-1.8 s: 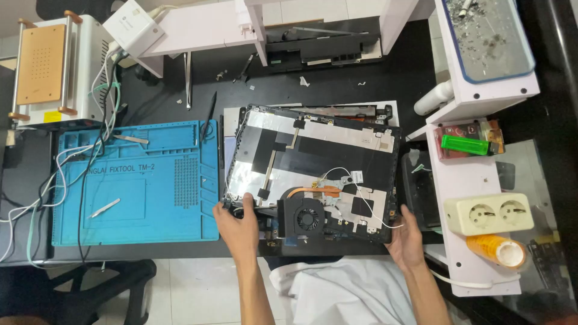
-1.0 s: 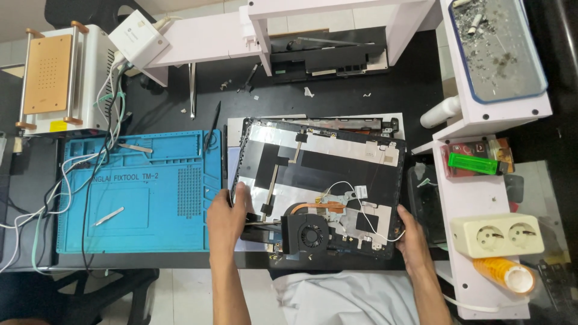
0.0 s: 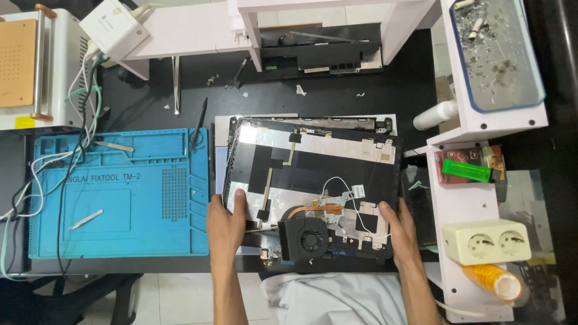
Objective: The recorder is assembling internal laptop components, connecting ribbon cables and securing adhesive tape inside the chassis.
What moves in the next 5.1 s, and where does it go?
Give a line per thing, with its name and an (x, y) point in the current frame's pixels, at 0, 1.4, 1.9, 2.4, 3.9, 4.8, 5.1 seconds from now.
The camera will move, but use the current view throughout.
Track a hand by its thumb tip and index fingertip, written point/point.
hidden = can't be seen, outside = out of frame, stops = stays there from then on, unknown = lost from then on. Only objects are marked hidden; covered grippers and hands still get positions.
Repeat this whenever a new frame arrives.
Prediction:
black laptop screen back cover with silver foil: (312, 183) (179, 186) (112, 223) (123, 224) (134, 213) (146, 214) (144, 213)
black cooling fan with copper heat pipe: (307, 237) (217, 246) (165, 269) (175, 236) (177, 206) (167, 210) (163, 208)
laptop base chassis stacked with blue motherboard: (313, 193) (167, 189) (108, 224) (119, 227) (129, 218) (126, 225) (126, 225)
left hand: (240, 192)/(227, 200) (126, 265)/(138, 256) (92, 318)/(117, 309) (124, 308)/(133, 297) (148, 275)/(158, 279) (153, 276)/(130, 292) (151, 274)/(118, 294)
right hand: (384, 204)/(389, 194) (248, 155)/(251, 137) (143, 173)/(164, 153) (140, 161)/(149, 143) (126, 147)/(126, 125) (190, 234)/(137, 193) (190, 226)/(135, 194)

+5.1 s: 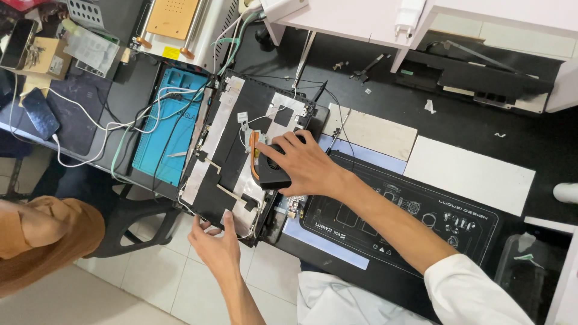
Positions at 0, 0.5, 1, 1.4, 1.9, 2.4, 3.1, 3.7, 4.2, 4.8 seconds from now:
black laptop screen back cover with silver foil: (246, 159) (237, 156) (229, 162) (215, 168) (122, 197) (178, 178) (275, 147) (342, 168) (317, 139) (400, 189)
black cooling fan with copper heat pipe: (272, 165) (275, 124) (267, 105) (281, 94) (260, 121) (259, 138) hidden hidden hidden (250, 135)
left hand: (229, 214)/(197, 215) (224, 210)/(191, 210) (205, 212)/(186, 210) (174, 221)/(171, 216) (117, 287)/(126, 279) unknown
right hand: (283, 192)/(259, 142) (277, 160)/(275, 100) (266, 137)/(268, 78) (280, 126)/(285, 63) (261, 153)/(261, 90) (263, 165)/(258, 121) (438, 94)/(431, 87) (514, 161)/(485, 158) (455, 208)/(440, 215) (442, 263)/(445, 288)

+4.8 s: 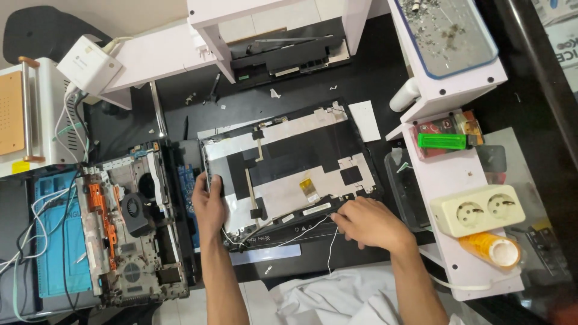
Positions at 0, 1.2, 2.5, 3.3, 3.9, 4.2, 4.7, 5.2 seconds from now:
black laptop screen back cover with silver foil: (287, 173) (286, 203) (306, 209) (306, 206) (305, 205) (295, 203) (293, 183) (290, 167)
thin metal hinge bracket: (210, 154) (210, 154) (215, 163) (247, 116) (214, 110) (201, 132) (205, 134) (205, 136)
left hand: (216, 178)/(217, 173) (212, 202)/(212, 198) (209, 188)/(205, 190) (229, 137)/(226, 137) (207, 136)/(201, 137) (205, 156)/(197, 158) (211, 174)/(205, 168) (226, 177)/(216, 164)
right hand: (333, 216)/(349, 233) (352, 147)/(355, 145) (362, 142)/(361, 140) (361, 143)/(362, 140) (361, 144)/(361, 140) (353, 144)/(353, 140) (362, 134)/(361, 131) (358, 124)/(362, 110)

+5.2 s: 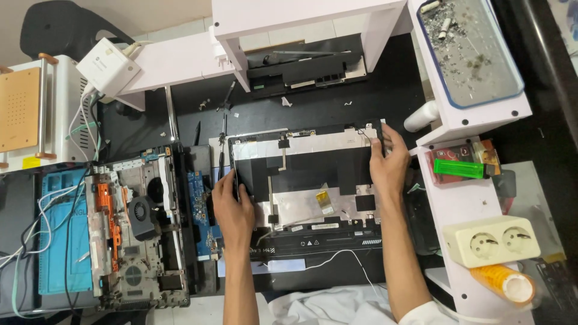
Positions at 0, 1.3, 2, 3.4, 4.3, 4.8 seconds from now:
thin metal hinge bracket: (222, 143) (222, 138) (232, 142) (234, 149) (216, 145) (217, 151)
left hand: (240, 185)/(231, 171) (225, 164)/(222, 158) (225, 166)/(221, 165) (228, 174)/(225, 173) (237, 169)/(230, 173) (271, 174)/(259, 161)
right hand: (376, 140)/(381, 125) (370, 143)/(364, 124) (370, 140)/(364, 122) (369, 140)/(364, 121) (369, 142)/(368, 124) (368, 144)/(370, 133)

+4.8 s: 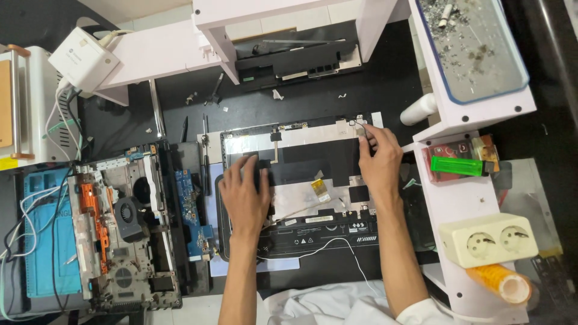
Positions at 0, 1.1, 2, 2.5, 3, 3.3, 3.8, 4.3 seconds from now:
left hand: (264, 172)/(251, 158) (267, 162)/(260, 136) (265, 160)/(256, 136) stops
right hand: (363, 139)/(364, 127) (355, 138)/(351, 128) (356, 134)/(353, 125) (357, 129)/(358, 121) (355, 129)/(356, 121) (355, 127)/(357, 120) (353, 129)/(353, 122) (357, 123)/(358, 116)

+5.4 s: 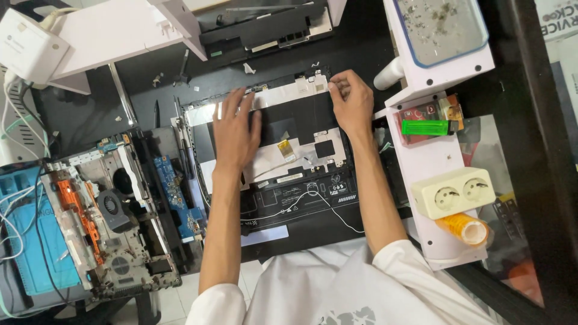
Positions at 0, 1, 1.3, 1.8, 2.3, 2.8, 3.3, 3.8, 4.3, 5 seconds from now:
left hand: (255, 113)/(250, 93) (298, 93)/(302, 71) (298, 94)/(302, 72) (298, 93)/(302, 70) (299, 94)/(307, 67) (309, 89)/(307, 68) (308, 92)/(312, 69) (309, 93)/(314, 70) (310, 92)/(306, 70) (309, 92)/(312, 68)
right hand: (330, 82)/(334, 80) (323, 64)/(326, 63) (322, 62)/(326, 61) (323, 65)/(327, 63) (322, 63)/(328, 64) (324, 65)/(328, 65) (329, 67)/(331, 64) (331, 64)/(333, 62) (330, 66)/(332, 64) (328, 69)/(329, 68)

